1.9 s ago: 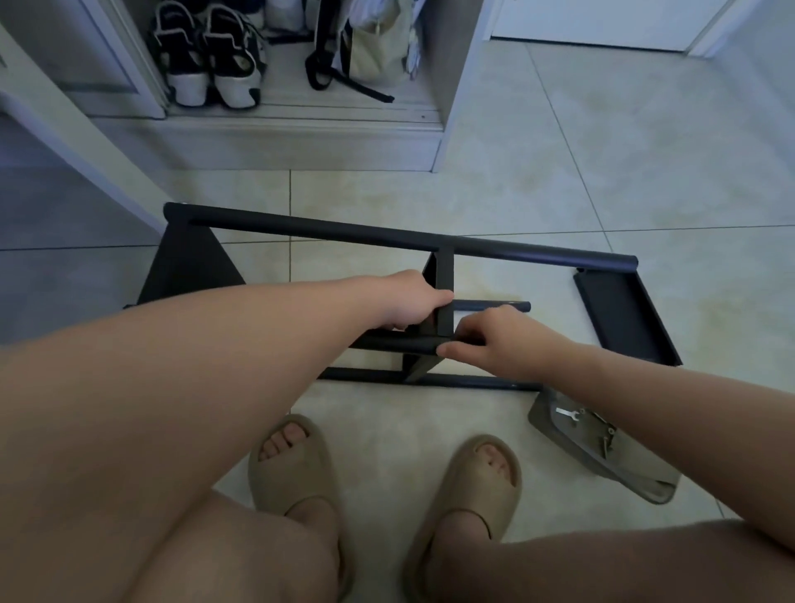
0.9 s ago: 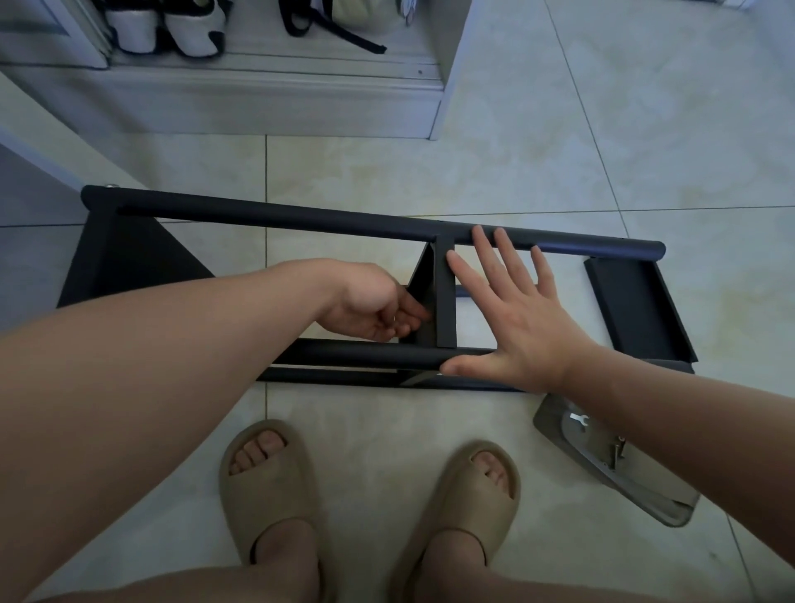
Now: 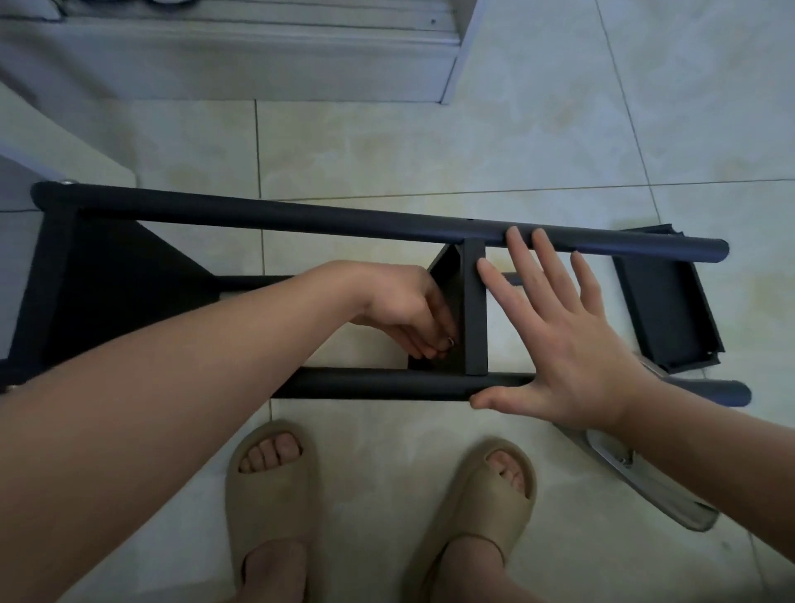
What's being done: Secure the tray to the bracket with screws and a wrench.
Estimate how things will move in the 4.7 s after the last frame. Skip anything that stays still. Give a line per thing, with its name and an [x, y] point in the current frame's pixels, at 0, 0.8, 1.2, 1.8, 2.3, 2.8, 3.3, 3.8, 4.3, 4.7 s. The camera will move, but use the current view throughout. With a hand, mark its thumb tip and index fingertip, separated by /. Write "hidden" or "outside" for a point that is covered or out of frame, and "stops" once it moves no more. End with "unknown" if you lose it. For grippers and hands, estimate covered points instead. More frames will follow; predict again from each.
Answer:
left hand: [435, 346]/[450, 344] [451, 356]/[456, 354] [455, 358]/[469, 358] [458, 354]/[468, 359] [460, 356]/[470, 356] [456, 359]/[469, 358] [457, 359]/[468, 358] [456, 359]/[468, 362] [458, 358]/[466, 360] [455, 360]/[470, 367]

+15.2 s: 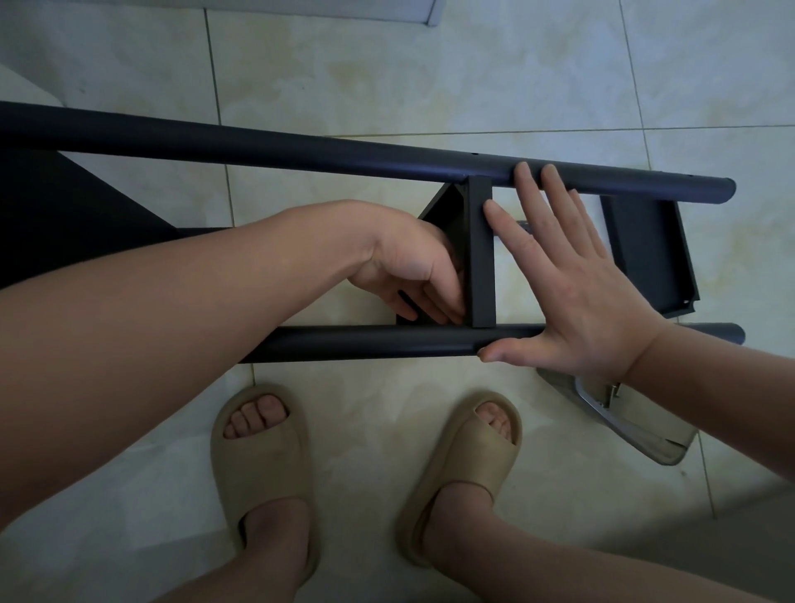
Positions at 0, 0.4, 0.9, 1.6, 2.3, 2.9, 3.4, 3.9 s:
black metal rack frame with trays: [481, 254] [479, 255] [480, 276] [473, 288] stops
left hand: [458, 320]/[472, 316] [452, 319]/[469, 315] [447, 337]/[474, 337] [452, 347]/[457, 352] [450, 353]/[464, 347] [450, 355]/[466, 354] [451, 357]/[469, 349] [456, 354]/[463, 349]
right hand: [468, 340]/[491, 202] [471, 340]/[492, 201] [470, 363]/[497, 220] [472, 377]/[487, 237] [470, 379]/[490, 238] stops

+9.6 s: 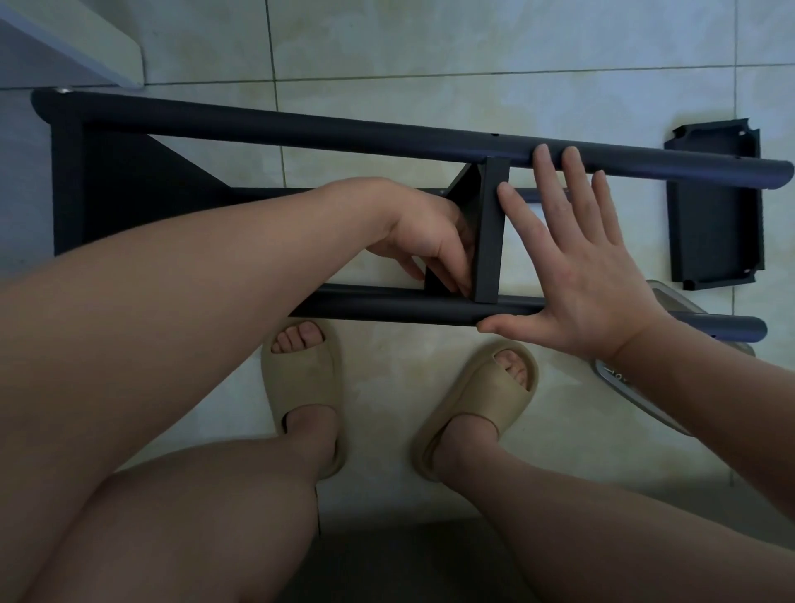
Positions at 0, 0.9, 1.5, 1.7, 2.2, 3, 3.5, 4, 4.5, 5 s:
black metal rack frame with trays: [489, 233] [490, 232] [490, 231] [490, 231] [490, 231] [488, 234] [467, 261] [455, 279] [430, 164] [424, 151]
left hand: [465, 293]/[479, 287] [461, 290]/[478, 291] [460, 293]/[479, 290] [466, 282]/[480, 285] [461, 292]/[477, 289] [445, 258]/[452, 249] [390, 337]/[373, 302] [333, 226]/[377, 211] [330, 46]/[361, 5] [360, 55]/[366, 6]
right hand: [473, 308]/[510, 179] [472, 308]/[511, 179] [472, 308]/[511, 180] [474, 308]/[510, 180] [473, 308]/[512, 180] [475, 311]/[507, 180] [469, 315]/[500, 176] [537, 281]/[589, 162] [479, 72]/outside [454, 83]/[475, 17]

